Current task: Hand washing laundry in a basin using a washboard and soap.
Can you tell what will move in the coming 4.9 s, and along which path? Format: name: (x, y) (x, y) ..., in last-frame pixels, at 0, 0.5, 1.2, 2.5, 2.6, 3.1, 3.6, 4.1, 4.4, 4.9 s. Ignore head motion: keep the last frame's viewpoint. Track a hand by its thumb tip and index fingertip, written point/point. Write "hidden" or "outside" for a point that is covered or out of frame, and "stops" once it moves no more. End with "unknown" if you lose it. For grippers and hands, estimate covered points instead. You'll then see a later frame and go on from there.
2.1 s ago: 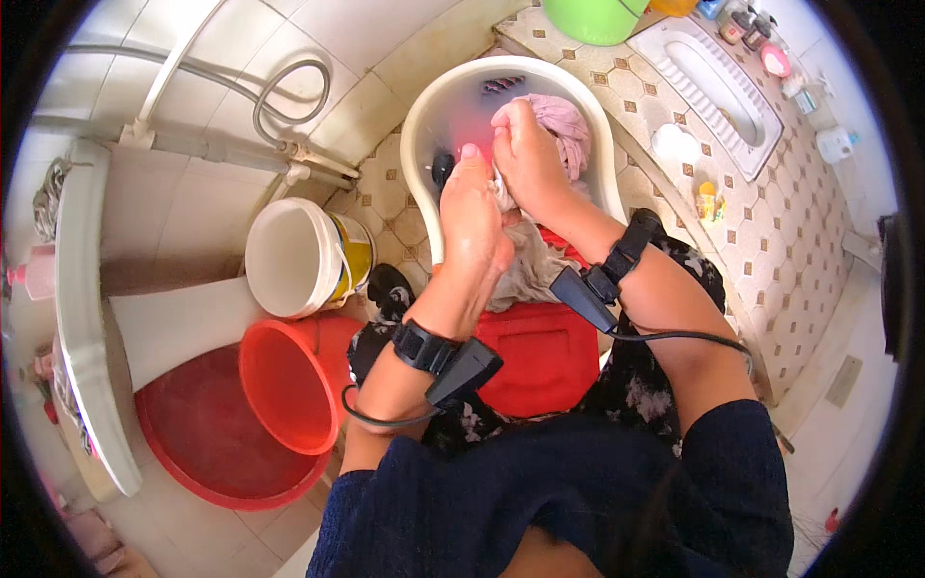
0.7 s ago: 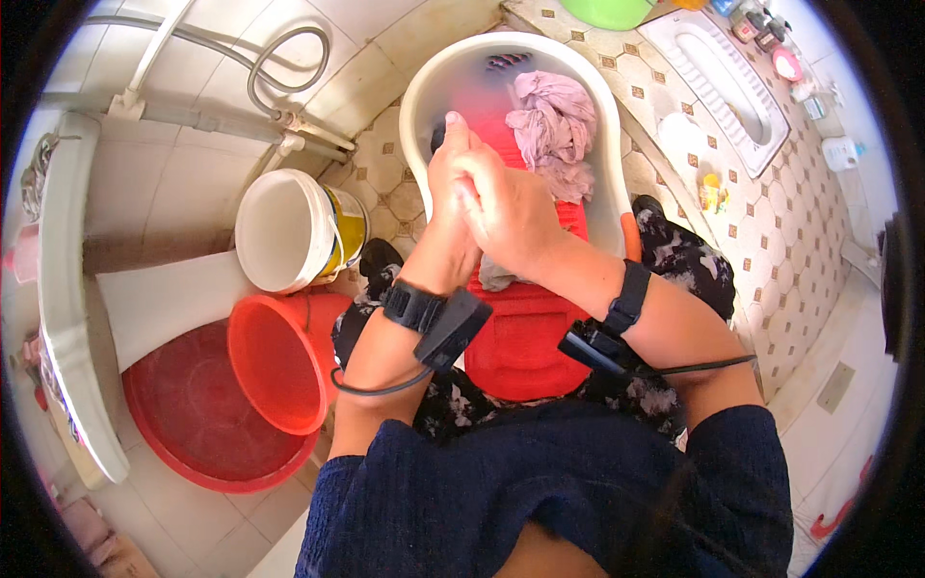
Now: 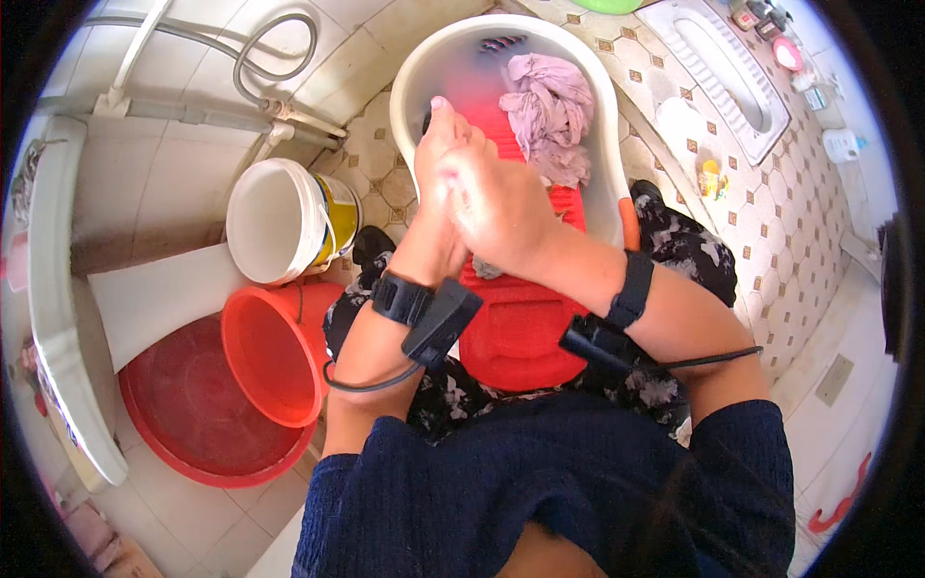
white garment with orange trim: (488, 260) (544, 216) (535, 225) (514, 211) (527, 204) (522, 187) (494, 254) (524, 189) (525, 194) (516, 205)
left hand: (450, 99)/(467, 130) (471, 101)/(515, 110) (465, 93)/(504, 102) (456, 111)/(486, 108) (516, 194)/(517, 167) (466, 105)/(489, 109) (446, 122)/(481, 119) (534, 162)/(477, 118) (509, 142)/(485, 118) (488, 118)/(507, 118)
right hand: (471, 144)/(471, 128) (503, 91)/(504, 78) (472, 124)/(499, 127) (503, 143)/(482, 114) (532, 95)/(515, 97) (528, 94)/(523, 104) (460, 141)/(480, 139) (538, 84)/(519, 82) (559, 93)/(528, 69) (499, 113)/(491, 141)

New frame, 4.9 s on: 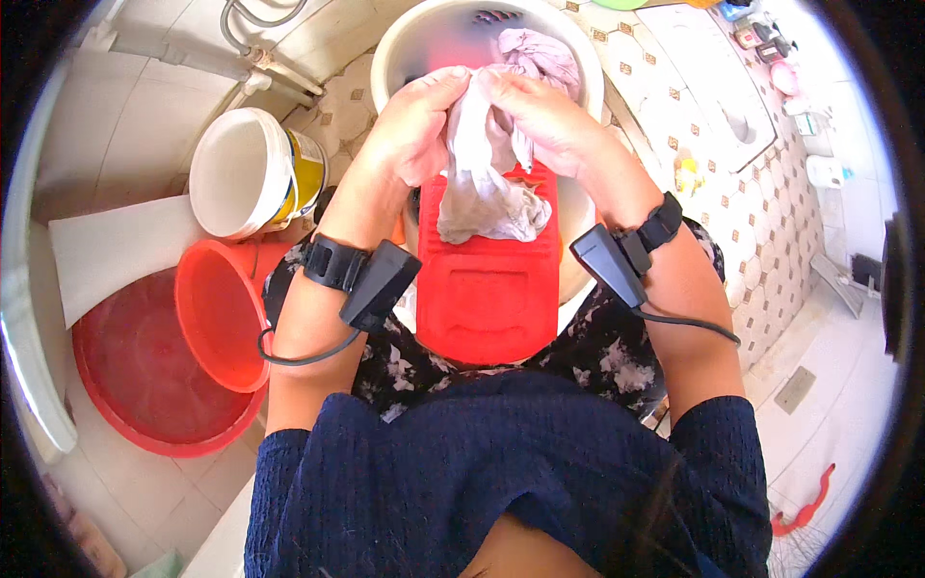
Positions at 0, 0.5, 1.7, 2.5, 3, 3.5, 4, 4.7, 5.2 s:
white garment with orange trim: (487, 166) (507, 202) (500, 168) (541, 198) (492, 174) (476, 129) (493, 176) (482, 122) (505, 222)
left hand: (469, 75)/(489, 79) (465, 104)/(505, 123) (453, 95)/(485, 115) (426, 96)/(458, 97) (446, 111)/(476, 134) (448, 114)/(482, 122) (463, 117)/(501, 131) (457, 86)/(474, 57) (495, 183)/(490, 169)
right hand: (482, 71)/(469, 100) (472, 86)/(473, 69) (499, 91)/(507, 85) (448, 124)/(458, 107) (505, 110)/(515, 105) (478, 140)/(482, 124) (504, 121)/(519, 108) (534, 73)/(469, 92) (474, 228)/(491, 168)

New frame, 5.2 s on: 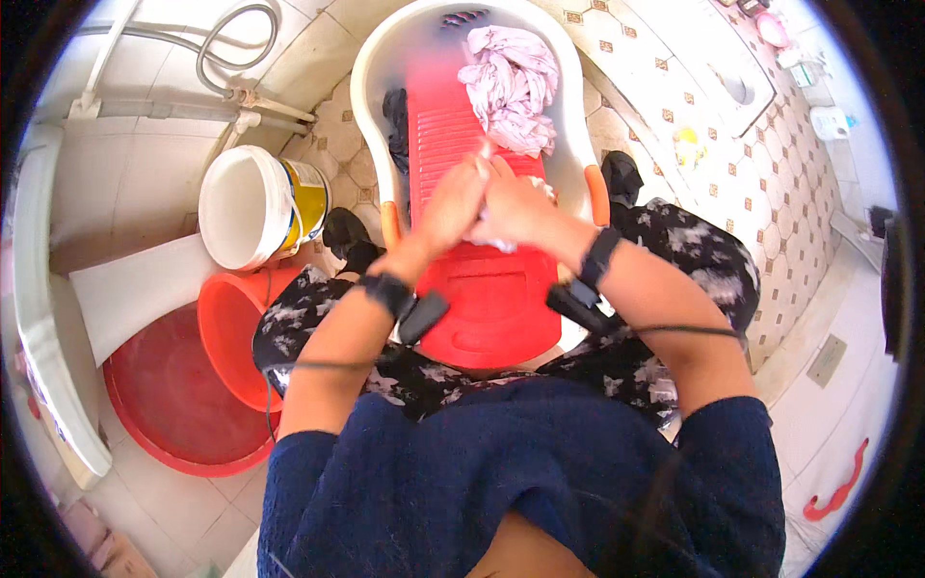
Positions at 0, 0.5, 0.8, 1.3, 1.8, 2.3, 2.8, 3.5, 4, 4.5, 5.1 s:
white garment with orange trim: (496, 224) (492, 203) (476, 153) (472, 225) (464, 206) (468, 200) (420, 75) (433, 66) (432, 47) outside (425, 83)
left hand: (476, 187)/(472, 173) (477, 207)/(470, 208) (472, 131)/(462, 142) (486, 271)/(474, 263) (483, 220)/(476, 222) (432, 146)/(433, 169) (288, 86)/(280, 80) (425, 83)/(422, 70) (432, 68)/(406, 20) (410, 36)/(398, 15) (432, 99)/(426, 82)
right hand: (465, 234)/(474, 171) (466, 220)/(476, 214) (457, 166)/(474, 145) (474, 266)/(472, 222) (467, 232)/(471, 220) (451, 193)/(474, 179) (475, 35)/(469, 18) (434, 90)/(437, 68) (426, 13)/(416, 11) outside (434, 84)/(432, 76)

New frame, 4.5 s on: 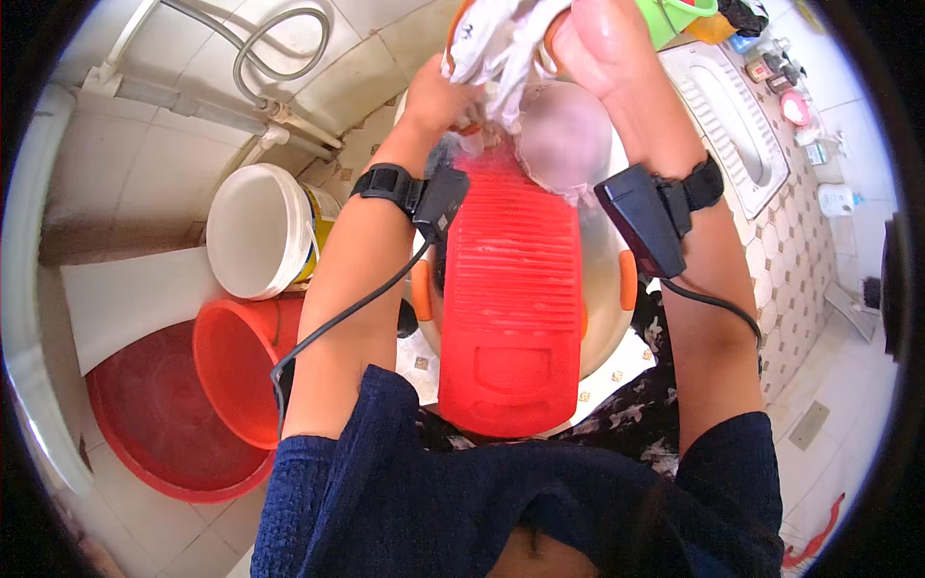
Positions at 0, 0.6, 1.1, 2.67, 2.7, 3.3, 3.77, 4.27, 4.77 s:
white garment with orange trim: (499, 51) (469, 137) (473, 73) (522, 286) (528, 291) (517, 291) (539, 311) (555, 274) (559, 318)
left hand: (477, 93)/(465, 66) (472, 156)/(467, 135) (495, 97)/(477, 50) (511, 262)/(518, 234) (519, 270)/(529, 245) (501, 244)/(521, 249) (543, 268)/(561, 277) (564, 268)/(546, 234) (573, 267)/(583, 270)
right hand: outside (479, 141)/(477, 132) (489, 47)/(469, 44) (574, 246)/(514, 256) (572, 247)/(515, 256) (529, 280)/(539, 272) (553, 300)/(562, 269) (571, 246)/(562, 245) (565, 309)/(583, 300)

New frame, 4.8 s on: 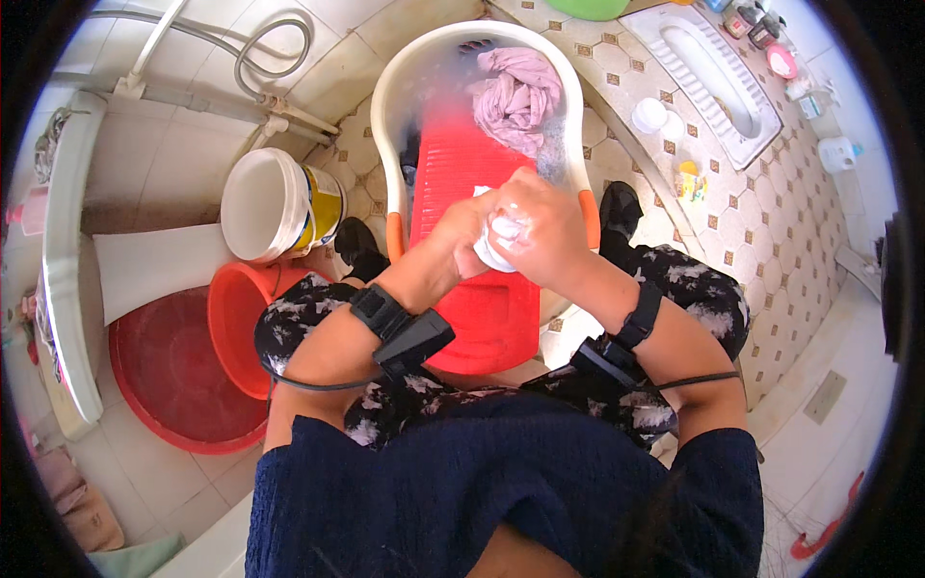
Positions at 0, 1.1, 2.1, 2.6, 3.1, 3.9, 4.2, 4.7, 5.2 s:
white garment with orange trim: (496, 240) (32, 346) hidden hidden hidden hidden hidden hidden hidden
pink patterned pants: (516, 97) (516, 97) (519, 89) (503, 86) (464, 160) (477, 187) (483, 185) (458, 169) (477, 175)
right hand: (493, 226)/(508, 215) (487, 96)/(491, 90) (514, 119)/(517, 83) (522, 52)/(505, 41) (480, 176)/(494, 151) (518, 269)/(515, 261) (522, 222)/(530, 214) (597, 118)/(597, 110) (551, 194)/(548, 184)

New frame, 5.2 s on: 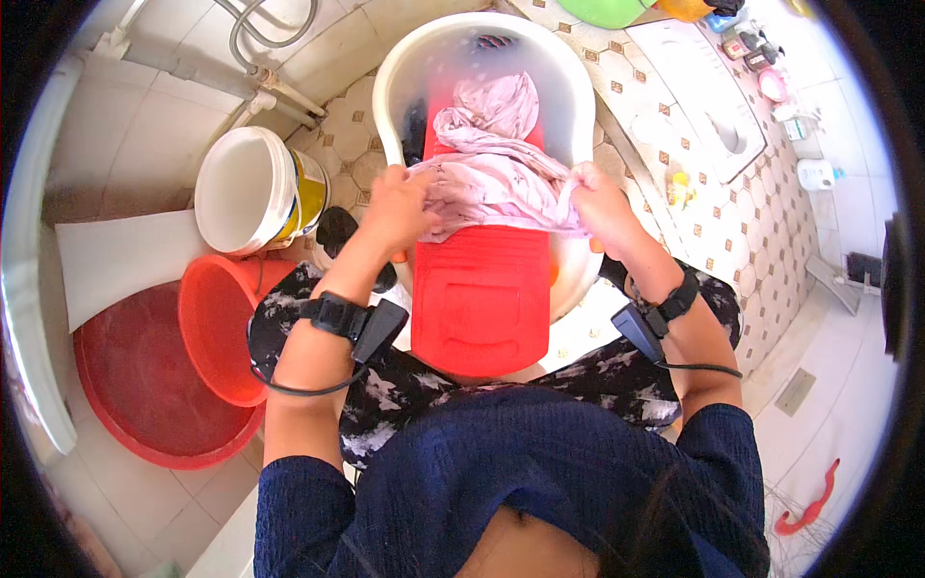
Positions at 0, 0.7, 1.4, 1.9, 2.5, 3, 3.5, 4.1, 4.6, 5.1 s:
pink patterned pants: (494, 171) (504, 113) outside outside outside (489, 212) (485, 214) (479, 213) (483, 188) (485, 203)
left hand: (428, 221)/(431, 183) (335, 46)/(335, 42) unknown
right hand: (570, 199)/(565, 188) (652, 74)/(650, 81) unknown

